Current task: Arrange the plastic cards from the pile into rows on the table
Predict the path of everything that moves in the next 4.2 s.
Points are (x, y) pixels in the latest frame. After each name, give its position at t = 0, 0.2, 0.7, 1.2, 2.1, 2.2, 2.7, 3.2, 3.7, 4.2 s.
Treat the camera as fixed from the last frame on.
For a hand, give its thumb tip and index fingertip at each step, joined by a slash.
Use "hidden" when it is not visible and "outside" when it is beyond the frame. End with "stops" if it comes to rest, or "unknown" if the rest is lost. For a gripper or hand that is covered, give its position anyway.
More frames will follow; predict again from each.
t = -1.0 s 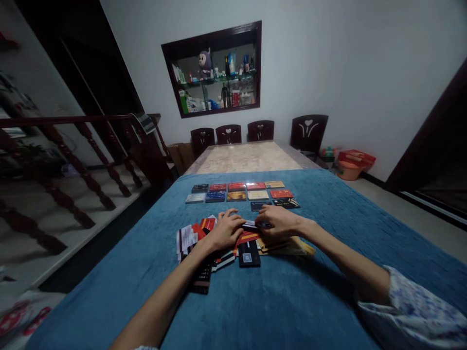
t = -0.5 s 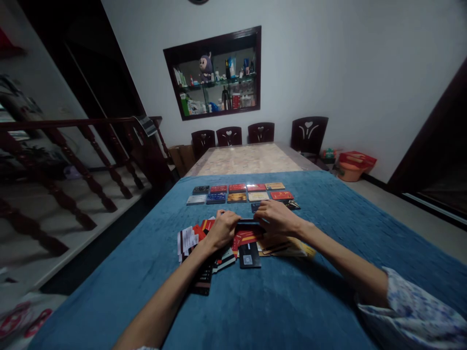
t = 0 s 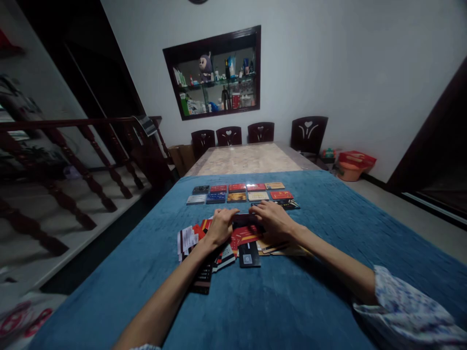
white plastic card: (244, 220) (244, 220) (244, 218) (243, 215) (234, 214) (231, 214) (221, 215) (209, 212) (198, 205) (195, 201)
left hand: (230, 221)/(240, 215) (230, 220)/(239, 217) (231, 219)/(238, 211) (230, 218)/(236, 211) (223, 223)/(228, 209) (221, 223)/(226, 209) (210, 223)/(218, 210) (198, 221)/(206, 209) (189, 215)/(197, 205) (186, 208)/(192, 202)
right hand: (257, 216)/(250, 214) (257, 217)/(250, 214) (257, 222)/(246, 210) (256, 220)/(246, 208) (244, 222)/(240, 209) (242, 222)/(238, 209) (230, 222)/(229, 210) (218, 220)/(218, 209) (207, 214)/(208, 204) (202, 207)/(203, 199)

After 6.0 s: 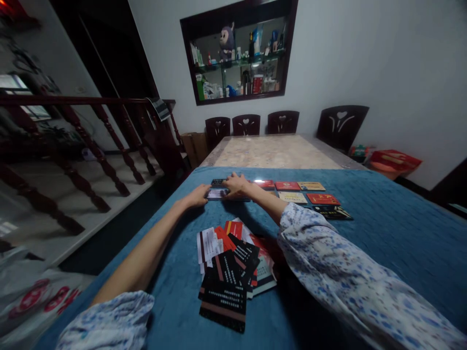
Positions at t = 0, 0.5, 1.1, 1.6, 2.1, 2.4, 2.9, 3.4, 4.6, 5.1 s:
black plastic card: (224, 295) (224, 295) (224, 295) (224, 295) (226, 268) (226, 263) (230, 261) (231, 262) (235, 255) (231, 240)
left hand: (205, 201)/(213, 189) (203, 208)/(211, 195) (210, 229)/(217, 217) (214, 239)/(220, 228) (222, 282)/(225, 229) (226, 279)/(228, 231) (228, 263)/(231, 236) (226, 271)/(230, 247) (221, 246)/(225, 245) (217, 242)/(227, 228)
right hand: (223, 198)/(223, 189) (229, 205)/(223, 200) (229, 237)/(225, 232) (226, 290)/(219, 253) (229, 274)/(226, 244) (231, 259)/(229, 240) (238, 268)/(233, 246) (246, 274)/(237, 250) (245, 239)/(248, 246) (248, 235)/(236, 225)

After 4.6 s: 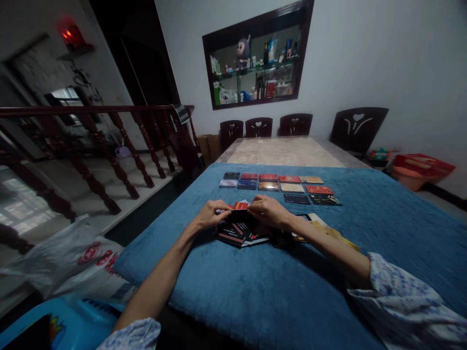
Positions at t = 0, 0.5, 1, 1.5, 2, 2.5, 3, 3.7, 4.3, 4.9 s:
black plastic card: (240, 216) (238, 208) (239, 207) (239, 205) (237, 202) (234, 192) (232, 180) (231, 172) stops
left hand: (230, 213)/(234, 214) (228, 212)/(235, 203) (229, 216)/(236, 204) (230, 216)/(236, 199) (228, 210)/(236, 197) (223, 200)/(233, 189) (221, 189)/(230, 181) (222, 178)/(229, 172) (225, 177)/(230, 173) (224, 178)/(230, 177)
right hand: (249, 210)/(251, 217) (251, 210)/(243, 203) (251, 213)/(243, 202) (251, 214)/(244, 199) (246, 211)/(244, 198) (242, 201)/(241, 189) (239, 190)/(239, 182) (236, 178)/(237, 173) stops

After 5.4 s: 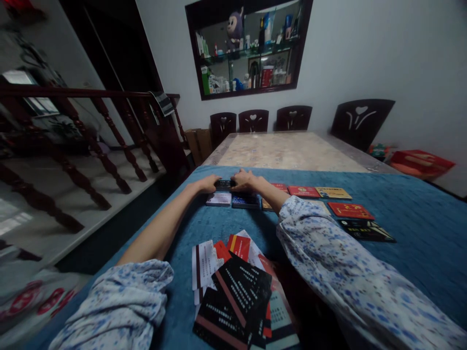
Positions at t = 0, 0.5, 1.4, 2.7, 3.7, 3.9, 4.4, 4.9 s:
white plastic card: (205, 263) (205, 263) (205, 263) (205, 263) (195, 258) (193, 253) (194, 252) (195, 249)
left hand: (212, 189)/(223, 181) (208, 192)/(217, 183) (203, 220)/(210, 218) (201, 262)/(209, 243) (190, 252)/(199, 237) (183, 250)/(194, 234) (185, 266)/(195, 249) (189, 250)/(190, 250)
right hand: (231, 190)/(233, 185) (229, 188)/(227, 184) (224, 213)/(222, 214) (213, 251)/(213, 251) (202, 274)/(207, 255) (203, 258)/(208, 252) (203, 263)/(210, 251) (207, 248)/(209, 250)

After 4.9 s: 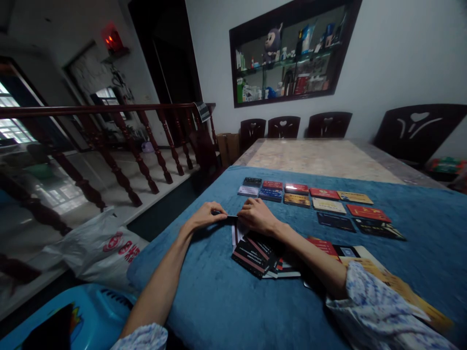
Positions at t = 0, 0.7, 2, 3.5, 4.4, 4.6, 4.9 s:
white plastic card: (231, 218) (233, 209) (237, 204) (246, 189) stops
left hand: (228, 217)/(228, 219) (223, 210)/(227, 207) (229, 211)/(233, 197) (238, 195)/(243, 190) stops
right hand: (240, 218)/(241, 221) (246, 213)/(238, 207) (246, 212)/(244, 200) (253, 196)/(254, 190) stops

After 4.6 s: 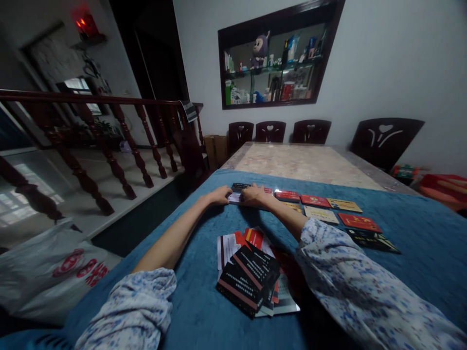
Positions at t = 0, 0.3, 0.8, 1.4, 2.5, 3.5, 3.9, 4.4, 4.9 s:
red plastic card: hidden hidden hidden (298, 264) (298, 264) (310, 252) (307, 251) (312, 250) (309, 239)
left hand: (227, 202)/(232, 198) (226, 202)/(232, 197) (225, 202)/(231, 195) (224, 206)/(227, 208) (288, 252)/(295, 257) (310, 259)/(309, 263) (305, 261)/(300, 262) (305, 256)/(308, 259) (297, 238)/(302, 244)
right hand: (240, 204)/(243, 199) (240, 204)/(243, 200) (243, 199)/(243, 193) (261, 202)/(261, 203) (316, 258)/(314, 259) (324, 261)/(318, 255) (325, 260)/(318, 257) (331, 256)/(323, 255) (336, 243)/(323, 243)

